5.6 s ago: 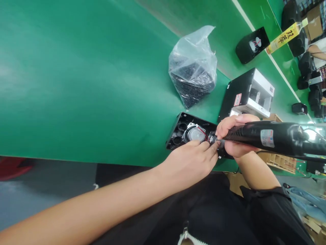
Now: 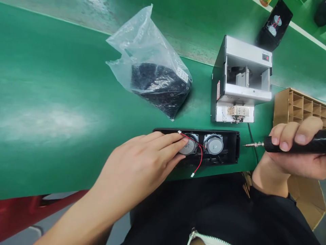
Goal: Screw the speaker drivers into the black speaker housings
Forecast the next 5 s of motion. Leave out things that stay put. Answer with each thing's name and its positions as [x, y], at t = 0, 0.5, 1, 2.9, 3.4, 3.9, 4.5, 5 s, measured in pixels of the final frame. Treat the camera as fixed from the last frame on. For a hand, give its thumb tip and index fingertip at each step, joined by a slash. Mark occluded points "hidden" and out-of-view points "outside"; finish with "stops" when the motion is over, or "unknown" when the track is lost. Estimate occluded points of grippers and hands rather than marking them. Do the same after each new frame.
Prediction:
black electric screwdriver: [313, 142] [320, 127] [323, 98] [234, 115] [285, 122] outside [321, 85] [279, 140]
left hand: [180, 151]/[186, 142] [179, 150]/[188, 142] [179, 150]/[189, 141] [184, 146]/[191, 143] [183, 148]/[191, 145] [183, 148]/[190, 139] [182, 149]/[188, 140] [185, 148]/[193, 142]
right hand: outside [324, 125]/[307, 107] outside/[300, 67] [240, 150]/[189, 109] unknown

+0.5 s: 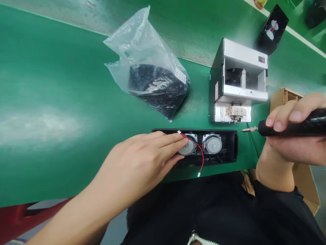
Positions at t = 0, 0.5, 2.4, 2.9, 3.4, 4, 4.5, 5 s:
black electric screwdriver: [311, 124] [312, 98] [232, 115] [280, 121] outside [311, 86] [275, 137] [229, 201]
left hand: [178, 151]/[186, 143] [178, 151]/[187, 142] [182, 147]/[189, 144] [182, 149]/[189, 146] [181, 149]/[188, 140] [181, 150]/[186, 141] [184, 149]/[192, 142] [185, 151]/[189, 151]
right hand: [313, 122]/[299, 106] outside/[292, 70] [240, 147]/[188, 110] unknown

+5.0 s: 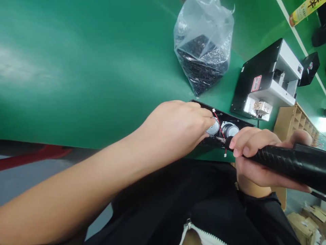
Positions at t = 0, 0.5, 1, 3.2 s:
black electric screwdriver: [288, 162] [277, 166] [277, 162] [291, 126]
right hand: [313, 197]/[299, 135] [251, 186]/[283, 137] [295, 189]/[286, 136] [297, 149]/[265, 101]

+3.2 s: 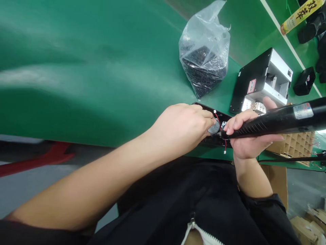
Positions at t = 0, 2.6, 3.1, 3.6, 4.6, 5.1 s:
black electric screwdriver: [280, 120] hidden hidden hidden [277, 150] [275, 149]
black speaker housing with two drivers: [218, 127] [215, 145] [215, 145] [221, 135] [217, 127] [218, 128]
left hand: [207, 128]/[210, 128] [234, 164]/[224, 149] [227, 174]/[217, 156] [209, 152]/[217, 127] [206, 142]/[211, 128] [206, 142]/[211, 128]

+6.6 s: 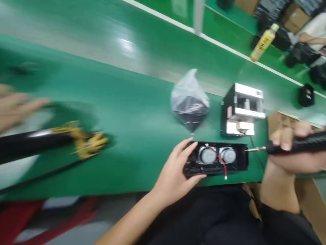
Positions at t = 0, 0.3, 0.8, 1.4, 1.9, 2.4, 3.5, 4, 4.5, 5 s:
black electric screwdriver: [279, 144] [308, 119] [287, 123] [241, 127] [233, 127] [234, 123] [240, 118] [285, 126] [290, 113] [285, 117]
black speaker housing with two drivers: [215, 158] [224, 157] [225, 156] [223, 154] [222, 154] [222, 154] [225, 154] [226, 154] [230, 156] [231, 156]
left hand: [202, 169]/[198, 142] [208, 164]/[208, 143] [213, 167]/[202, 137] [218, 169]/[205, 136] [218, 171]/[206, 137] [218, 170]/[206, 136] [219, 169]/[206, 134] [215, 166]/[206, 135] [218, 167]/[210, 137] [219, 168]/[211, 136]

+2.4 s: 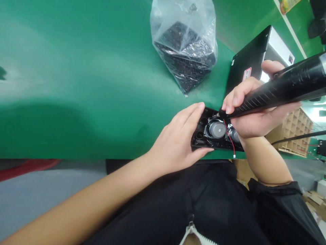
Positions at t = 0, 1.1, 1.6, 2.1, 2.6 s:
black electric screwdriver: [275, 91] [273, 88] outside outside outside
left hand: [211, 146]/[204, 103] [212, 145]/[203, 101] [206, 141]/[202, 103] [210, 143]/[208, 106] [210, 143]/[209, 106]
right hand: outside/[267, 68] [282, 116]/[243, 82] unknown

